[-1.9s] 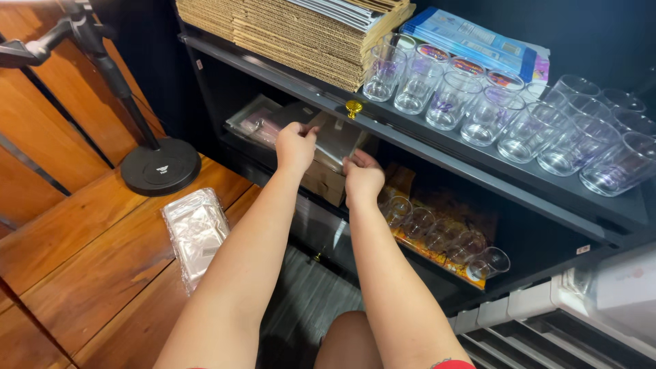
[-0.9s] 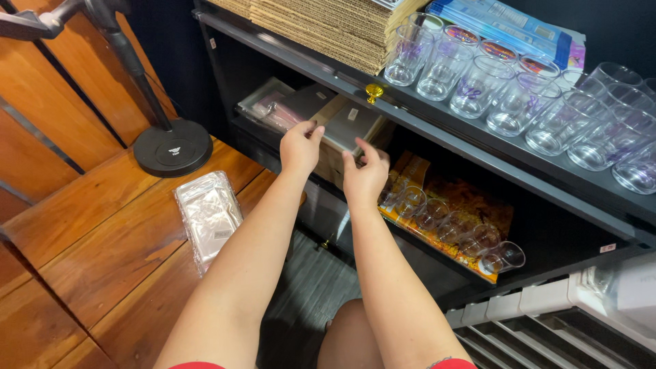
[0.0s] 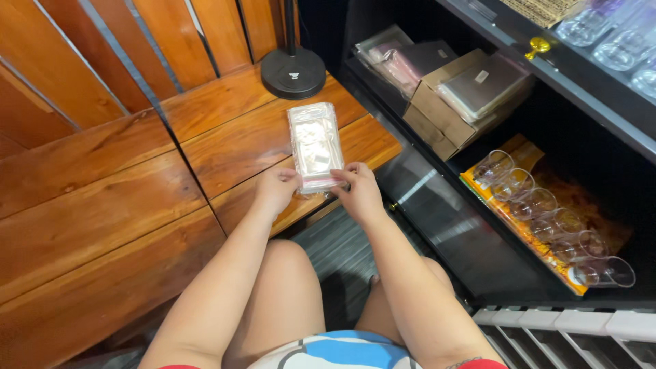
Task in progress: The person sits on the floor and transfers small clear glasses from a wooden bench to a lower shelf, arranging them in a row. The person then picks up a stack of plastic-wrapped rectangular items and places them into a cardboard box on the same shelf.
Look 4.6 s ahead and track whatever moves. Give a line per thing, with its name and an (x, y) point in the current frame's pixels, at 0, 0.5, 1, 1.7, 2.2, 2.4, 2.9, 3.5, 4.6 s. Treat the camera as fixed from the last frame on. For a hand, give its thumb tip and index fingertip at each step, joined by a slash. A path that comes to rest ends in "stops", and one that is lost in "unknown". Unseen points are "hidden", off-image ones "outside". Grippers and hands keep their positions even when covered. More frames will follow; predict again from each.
pack of clear plastic bags: (316, 148) (315, 148) (316, 151) (339, 115) (460, 74) (482, 74) (493, 83) (497, 86) (484, 86)
pack of clear plastic bags: hidden hidden hidden (311, 136) (311, 136) (311, 136) (311, 136) (311, 136) (318, 149)
left hand: (301, 178)/(294, 173) (304, 170)/(301, 171) (309, 180)/(298, 169) (324, 158)/(314, 140) (431, 105)/(426, 88) (456, 87)/(456, 69) (469, 79)/(471, 69) (457, 82)/(452, 76) (305, 188)/(299, 174)
right hand: (333, 190)/(332, 173) (333, 178)/(333, 168) (339, 179)/(345, 168) (358, 162)/(366, 147) (457, 123)/(469, 112) (481, 111)/(495, 100) (491, 106)/(505, 101) (477, 112)/(496, 104) (335, 192)/(332, 174)

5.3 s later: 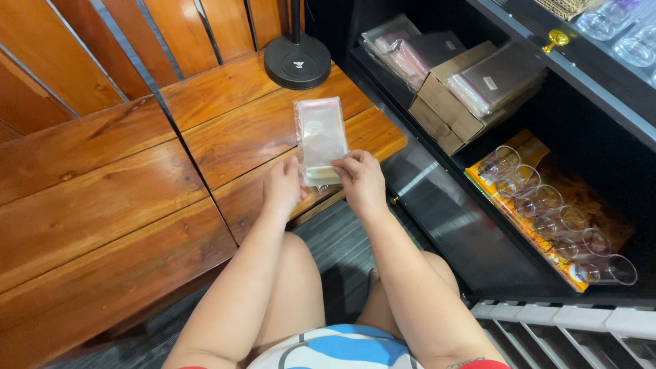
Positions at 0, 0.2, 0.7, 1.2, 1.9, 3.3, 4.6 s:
pack of clear plastic bags: (321, 137) (323, 135) (323, 132) (323, 135) (322, 132) (410, 81) (499, 78)
left hand: (293, 158)/(299, 172) (302, 154)/(303, 159) (306, 162)/(304, 161) (306, 157)/(309, 163) (301, 149)/(305, 158) (387, 120)/(384, 88) (483, 70)/(479, 56)
right hand: (336, 168)/(334, 165) (344, 163)/(342, 158) (335, 162)/(349, 150) (340, 164)/(340, 151) (335, 154)/(340, 142) (426, 130)/(435, 112) (499, 96)/(515, 93)

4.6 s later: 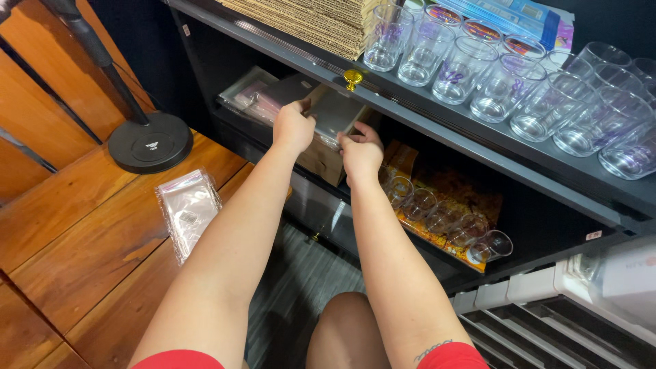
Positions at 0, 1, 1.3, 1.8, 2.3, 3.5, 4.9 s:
pack of clear plastic bags: (190, 212) (192, 219) (192, 219) (196, 218) (194, 221) (265, 138) (330, 110)
left hand: (314, 115)/(308, 102) (198, 294)/(189, 264) (183, 276)/(185, 273) (185, 275)/(172, 262) (168, 275)/(162, 274) (222, 191)/(219, 171) (301, 114)/(300, 106)
right hand: (339, 133)/(354, 125) (218, 285)/(208, 255) (209, 262)/(211, 260) (219, 257)/(226, 246) (212, 261)/(221, 248) (277, 199)/(290, 182) (336, 139)/(342, 134)

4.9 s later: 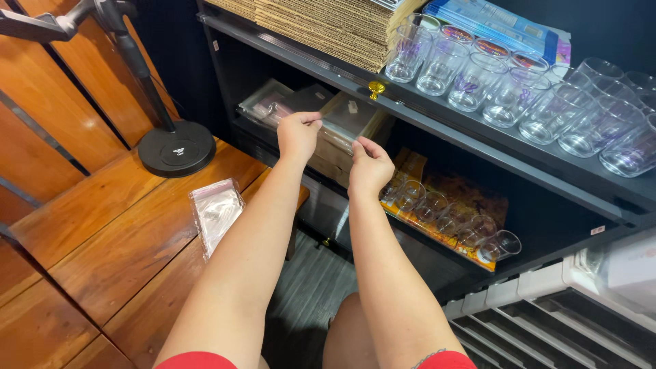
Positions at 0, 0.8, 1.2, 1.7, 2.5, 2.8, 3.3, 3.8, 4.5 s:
pack of clear plastic bags: (217, 213) (217, 213) (222, 226) (220, 228) (220, 233) (217, 235) (224, 195) (317, 123) (352, 120)
left hand: (321, 122)/(321, 115) (274, 166)/(269, 155) (213, 257)/(203, 254) (199, 269)/(194, 260) (200, 271)/(191, 260) (202, 273)/(190, 261) (210, 245)/(198, 223) (290, 151)/(288, 133) (323, 125)/(317, 113)
right hand: (354, 144)/(360, 140) (325, 181)/(333, 178) (254, 248)/(259, 236) (243, 263)/(247, 251) (239, 265)/(244, 253) (239, 266)/(244, 250) (254, 229)/(256, 209) (334, 161)/(343, 144) (358, 140)/(377, 132)

